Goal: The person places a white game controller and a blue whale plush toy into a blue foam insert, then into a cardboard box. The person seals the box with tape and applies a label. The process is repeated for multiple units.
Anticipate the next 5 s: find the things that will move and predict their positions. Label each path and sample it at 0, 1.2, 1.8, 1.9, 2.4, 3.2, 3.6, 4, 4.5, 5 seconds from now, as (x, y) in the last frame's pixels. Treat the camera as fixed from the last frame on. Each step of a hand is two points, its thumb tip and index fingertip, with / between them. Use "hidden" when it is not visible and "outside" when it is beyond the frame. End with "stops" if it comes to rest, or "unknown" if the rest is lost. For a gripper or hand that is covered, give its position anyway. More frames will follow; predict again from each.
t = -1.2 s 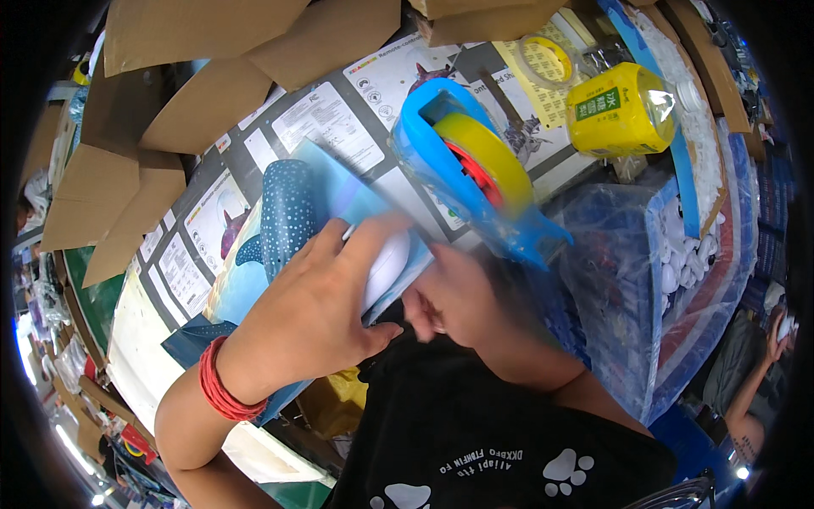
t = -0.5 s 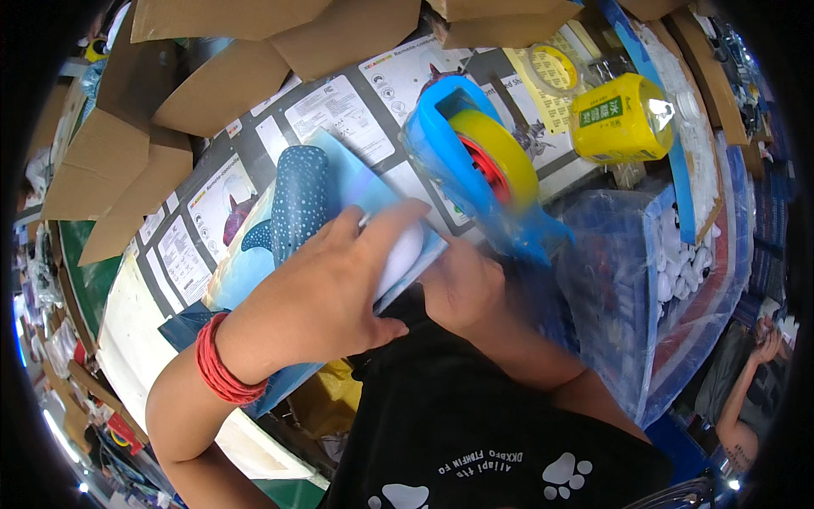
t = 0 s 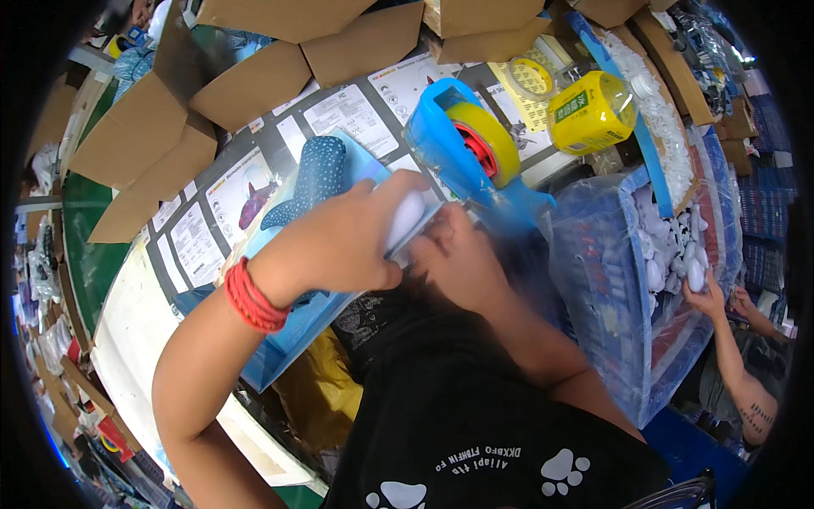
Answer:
blue cardboard packaging insert: (333, 248) (327, 253) (328, 279) (310, 277) (310, 277) (310, 277) (307, 320) (310, 316) (306, 323) (312, 324)
blue spotted whale shark toy: (317, 188) (314, 189) (329, 207) (307, 230) (307, 230) (307, 230) (295, 201) (293, 193) stops
white remote controller: (404, 219) (372, 211) (389, 224) (383, 232) (383, 232) (383, 232) (381, 234) (383, 229) (389, 227) (398, 226)
small clear plastic fastener: hidden (642, 109) (678, 111) (675, 152) (417, 376) (411, 352) hidden hidden hidden hidden
left hand: (385, 272)/(414, 191) (413, 260)/(395, 169) (385, 246)/(381, 201) (405, 304)/(409, 277) (413, 377)/(400, 369) (407, 360)/(390, 360) (353, 254)/(357, 192) (354, 255)/(368, 188) (364, 249)/(367, 197) (393, 282)/(367, 211)
right hand: (420, 227)/(416, 228) (642, 109)/(646, 112) (676, 114)/(673, 113) (684, 145)/(682, 138) (430, 386)/(423, 378) (410, 367)/(412, 348) (392, 295)/(395, 290) (397, 289)/(397, 285) (395, 282)/(403, 278) (402, 283)/(399, 280)

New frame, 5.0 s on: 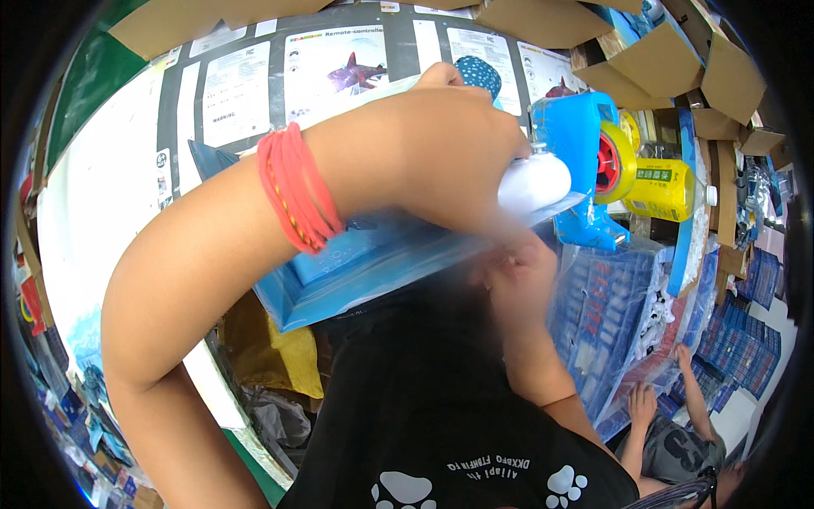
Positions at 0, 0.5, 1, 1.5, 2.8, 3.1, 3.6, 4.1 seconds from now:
blue cardboard packaging insert: (382, 242) (390, 237) (392, 236) (401, 234) (395, 234) (394, 233) (391, 220) (374, 230)
white remote controller: (527, 186) (527, 184) (526, 183) (527, 184) (523, 185) (521, 186) (514, 173) (511, 167)
left hand: (509, 236)/(496, 154) (505, 231)/(486, 160) (507, 232)/(487, 156) (514, 242)/(490, 151) (512, 242)/(479, 166) (510, 244)/(489, 167) (504, 227)/(487, 150) (502, 220)/(485, 138)
right hand: (480, 242)/(477, 238) (491, 232)/(457, 230) (496, 234)/(479, 226) (490, 234)/(483, 226) (484, 226)/(454, 240) (452, 242)/(455, 230) (476, 215)/(468, 218) (474, 225)/(480, 218)

